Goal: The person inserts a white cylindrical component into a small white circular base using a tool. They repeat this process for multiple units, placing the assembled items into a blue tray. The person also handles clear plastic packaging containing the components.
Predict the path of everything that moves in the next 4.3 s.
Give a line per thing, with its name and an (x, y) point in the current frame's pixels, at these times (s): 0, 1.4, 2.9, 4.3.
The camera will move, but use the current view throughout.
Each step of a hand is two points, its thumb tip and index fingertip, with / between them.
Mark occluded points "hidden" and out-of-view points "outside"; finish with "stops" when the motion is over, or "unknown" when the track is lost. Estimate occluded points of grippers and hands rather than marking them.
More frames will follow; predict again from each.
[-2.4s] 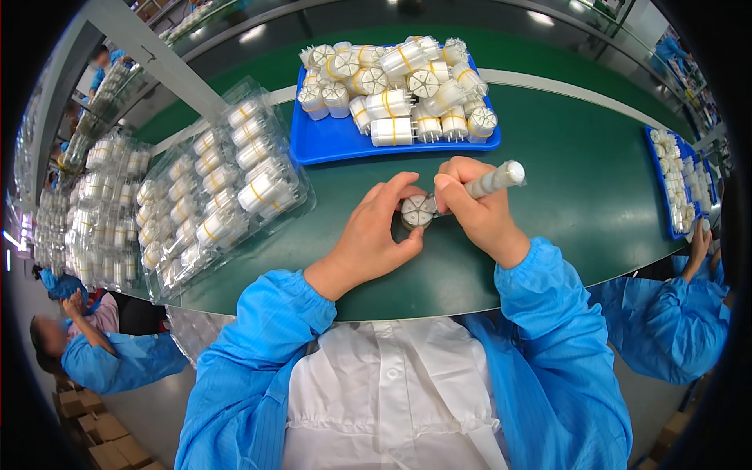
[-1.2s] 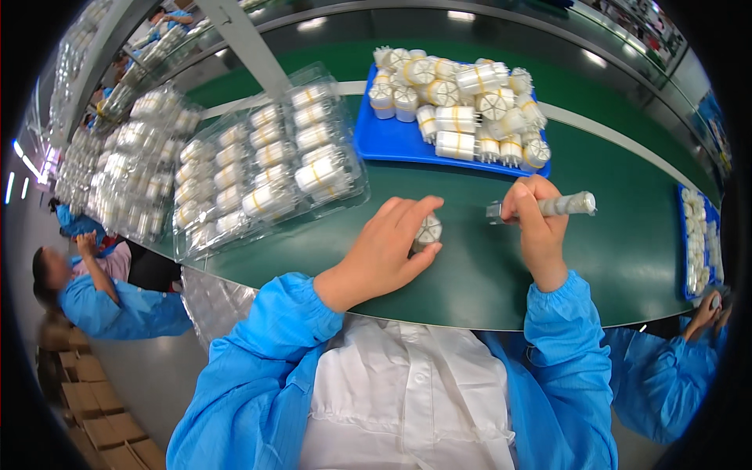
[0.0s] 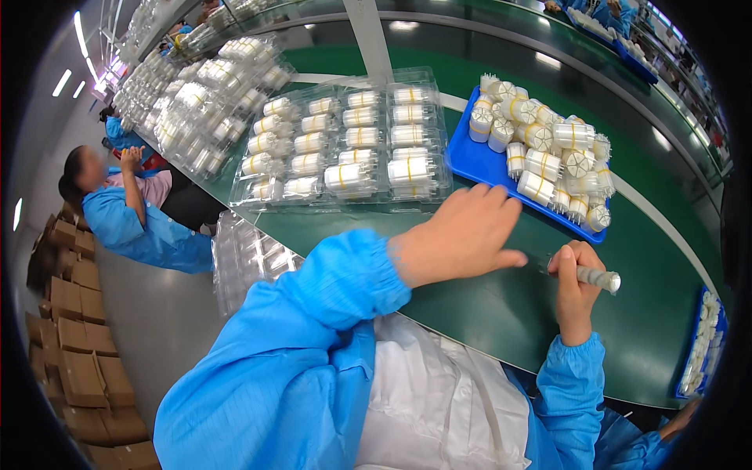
tape-wrapped metal hand tool: (584, 275) (553, 278) (573, 271) (585, 270)
white cylindrical bundle with yellow band: (524, 112) hidden (512, 268) (511, 263)
left hand: (511, 254)/(505, 217) (515, 117)/(532, 97) (510, 282)/(528, 252) (506, 280)/(524, 234)
right hand: (562, 246)/(559, 269) (533, 251)/(544, 268) (544, 247)/(547, 271) (558, 244)/(557, 269)

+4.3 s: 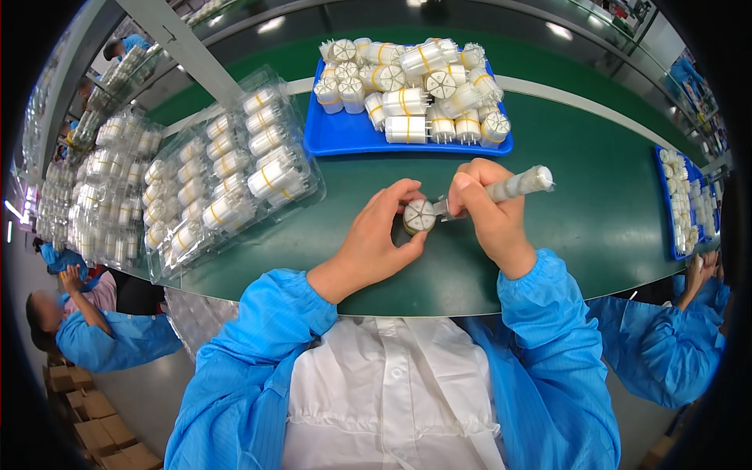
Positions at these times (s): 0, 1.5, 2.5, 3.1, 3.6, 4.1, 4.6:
tape-wrapped metal hand tool: (496, 193) (473, 210) (496, 198) (485, 202) (488, 198) (488, 197) (491, 191)
white cylindrical bundle with yellow band: (328, 95) (328, 95) (419, 215) (419, 219) stops
left hand: (421, 236)/(417, 182) (188, 174)/(188, 163) (426, 235)/(424, 196) (424, 236)/(422, 193) (420, 234)/(425, 194) (429, 234)/(431, 189) (431, 241)/(433, 193)
right hand: (451, 179)/(463, 205) (435, 198)/(449, 216) (449, 182)/(458, 208) (434, 192)/(452, 216) (439, 187)/(453, 211) (443, 184)/(457, 209) (446, 183)/(458, 207)

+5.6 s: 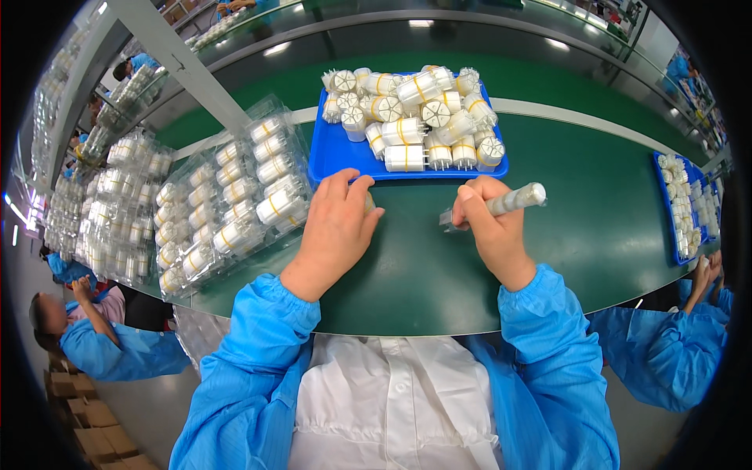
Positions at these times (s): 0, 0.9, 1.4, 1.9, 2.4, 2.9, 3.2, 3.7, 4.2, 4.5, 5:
white cylindrical bundle with yellow band: (365, 203) (358, 202) (358, 202) (358, 202) (358, 202) (358, 202) (358, 202) (358, 202) (358, 202) (359, 196) (248, 142)
white cylindrical bundle with yellow band: (404, 159) (436, 214) (428, 227) (427, 227) (430, 229) (430, 229) (432, 232) (432, 233) (395, 251) (366, 232) (318, 200)
left hand: (372, 208)/(370, 178) (438, 229)/(443, 200) (434, 247)/(435, 208) (432, 244)/(433, 201) (432, 244)/(434, 202) (432, 243)/(431, 198) (438, 251)/(433, 197) (437, 255)/(435, 201) (402, 264)/(401, 218) (375, 217)/(362, 179) (261, 153)/(246, 132)
right hand: (458, 190)/(466, 217) (467, 182)/(474, 208) (457, 192)/(465, 217) (460, 191)/(467, 217) (467, 186)/(473, 211) (452, 197)/(463, 221) (454, 198)/(464, 219) (460, 195)/(469, 217) (473, 185)/(479, 210) (468, 187)/(472, 213) (463, 191)/(469, 214)

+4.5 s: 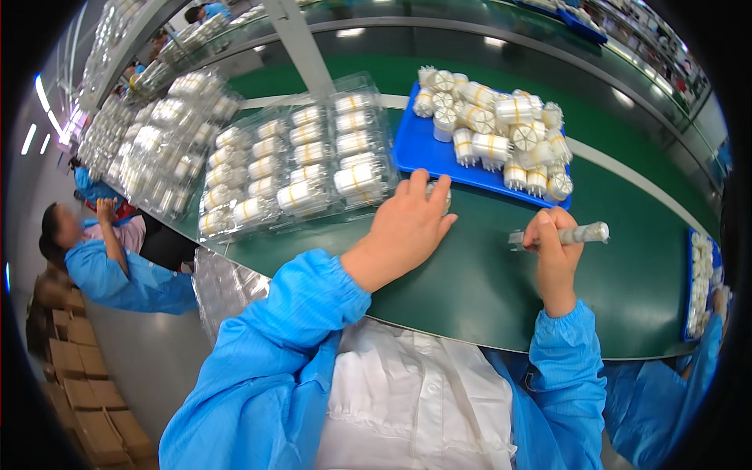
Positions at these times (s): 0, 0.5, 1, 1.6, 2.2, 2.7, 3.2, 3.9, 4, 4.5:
tape-wrapped metal hand tool: (562, 236) (556, 237) (552, 242) (545, 246) (541, 248) (515, 244) (569, 237) (559, 235) stops
white cylindrical bundle with yellow band: (437, 193) (346, 108) (369, 113) (363, 120) hidden hidden (366, 124) stops
white cylindrical bundle with yellow band: (439, 229) (402, 186) (364, 144) stops
white cylindrical bundle with yellow band: (490, 147) (490, 147) (490, 147) (490, 147) (490, 147) (484, 141) (499, 234) (501, 238) stops
left hand: (445, 216)/(444, 178) (354, 123)/(344, 98) (368, 107)/(368, 91) (361, 118)/(372, 100) (365, 129)/(370, 113) (484, 169)/(497, 138) (493, 250)/(502, 218) (496, 255)/(506, 219) (498, 255)/(506, 219) (497, 255)/(514, 223)
right hand: (539, 213)/(537, 237) (533, 215)/(533, 237) (525, 220)/(528, 242) (517, 224)/(523, 247) (514, 226)/(522, 248) (496, 227)/(509, 242) (541, 211)/(538, 236) (531, 215)/(534, 238) stops

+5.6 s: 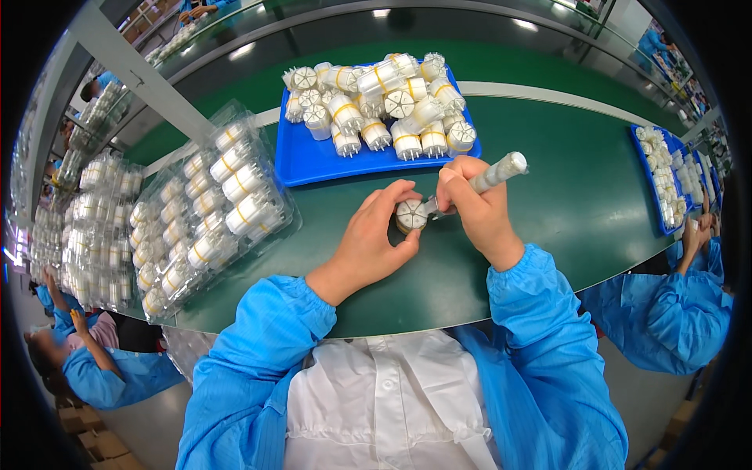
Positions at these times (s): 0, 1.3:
tape-wrapped metal hand tool: (479, 183) (495, 174)
white cylindrical bundle with yellow band: (411, 216) (367, 205)
left hand: (412, 233)/(411, 182) (374, 220)/(363, 187)
right hand: (442, 171)/(450, 198) (459, 156)/(465, 186)

